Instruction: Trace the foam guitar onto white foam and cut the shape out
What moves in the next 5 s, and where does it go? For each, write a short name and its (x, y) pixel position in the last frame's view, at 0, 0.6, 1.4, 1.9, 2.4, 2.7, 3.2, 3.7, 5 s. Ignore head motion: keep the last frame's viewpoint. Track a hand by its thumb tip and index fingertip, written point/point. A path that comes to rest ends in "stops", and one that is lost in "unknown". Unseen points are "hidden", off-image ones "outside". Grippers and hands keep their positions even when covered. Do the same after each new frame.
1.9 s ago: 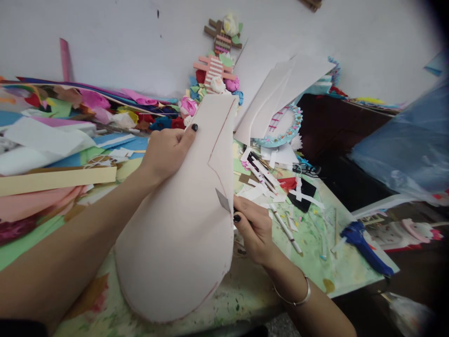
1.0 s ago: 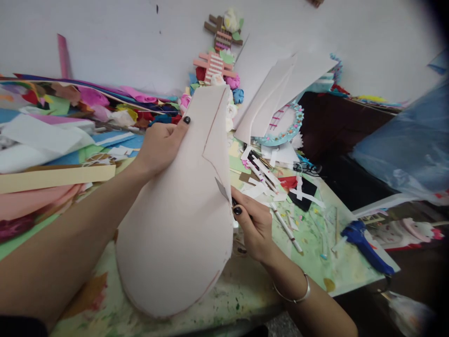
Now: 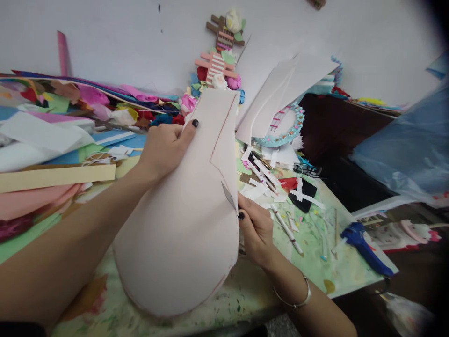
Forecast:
white foam guitar shape: (187, 215) (184, 222) (181, 219) (182, 212) (181, 216) (181, 220) (179, 224) (180, 226) (181, 215)
left hand: (195, 123)/(176, 145) (193, 125)/(179, 147) (195, 127)/(178, 148) (192, 127)/(179, 146) (195, 128)/(180, 148) (197, 131)/(181, 151) (199, 131)/(184, 152) (199, 132)/(182, 151) (196, 128)/(180, 148)
right hand: (238, 214)/(227, 188) (237, 215)/(233, 186) (231, 218)/(231, 182) (232, 215)/(229, 185) (233, 218)/(232, 190) (232, 219)/(232, 194) (233, 222)/(228, 193) (232, 224)/(229, 193) (233, 219)/(225, 191)

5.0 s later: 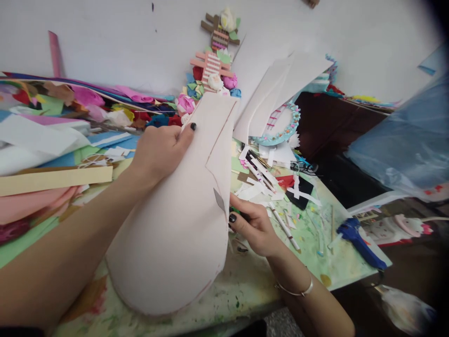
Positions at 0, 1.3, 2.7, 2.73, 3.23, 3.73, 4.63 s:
white foam guitar shape: (179, 215) (181, 229) (179, 233) (180, 233) (178, 235) (184, 235) (175, 249)
left hand: (192, 129)/(177, 148) (199, 133)/(181, 152) (202, 138)/(184, 155) (202, 137)/(185, 155) (201, 137)/(183, 155) (205, 143)/(191, 161) (213, 149)/(198, 166)
right hand: (230, 217)/(222, 190) (231, 223)/(218, 200) (231, 222)/(218, 193) (231, 222)/(218, 193) (233, 220)/(222, 190) (233, 219)/(215, 204) (233, 224)/(217, 206)

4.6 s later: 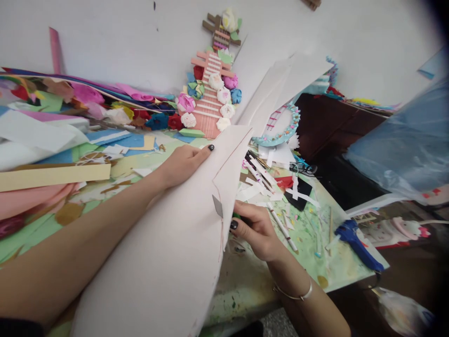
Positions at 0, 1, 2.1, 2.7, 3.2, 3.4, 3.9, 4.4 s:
white foam guitar shape: (172, 248) (178, 244) (182, 240) (185, 247) (177, 253) (173, 256) (179, 243) (181, 249)
green-handled utility knife: (234, 217) (236, 219) (236, 213) (240, 214) (226, 210) (224, 210) (224, 201) (226, 207)
right hand: (230, 224)/(215, 205) (232, 221)/(214, 214) (233, 215)/(217, 199) (235, 217)/(219, 200) (231, 222)/(214, 211) (231, 223)/(214, 217) (232, 214)/(219, 202) (233, 220)/(219, 205)

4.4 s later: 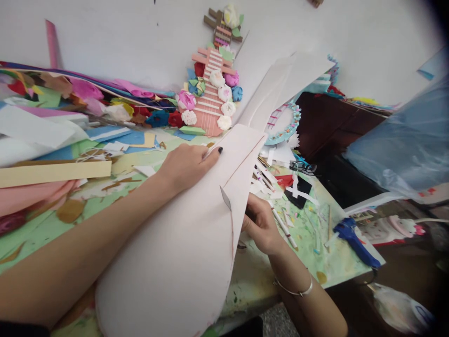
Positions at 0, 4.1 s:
white foam guitar shape: (184, 245) (174, 295)
left hand: (218, 152)/(201, 166) (184, 217)/(184, 164)

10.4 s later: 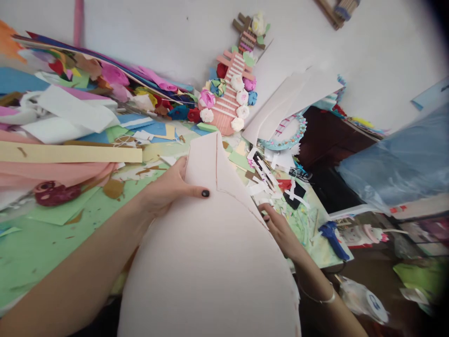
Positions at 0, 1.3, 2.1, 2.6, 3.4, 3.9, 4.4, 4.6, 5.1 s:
green-handled utility knife: (265, 214) (241, 157) (239, 159) (239, 160) (238, 163) (238, 164) (231, 158) stops
left hand: (212, 190)/(205, 160) (219, 202)/(216, 167) stops
right hand: (263, 215)/(258, 218) (241, 153)/(241, 167) (240, 157)/(245, 172) (240, 159)/(245, 174) (241, 163)/(245, 178) (240, 165)/(245, 180) (232, 159)/(239, 174) stops

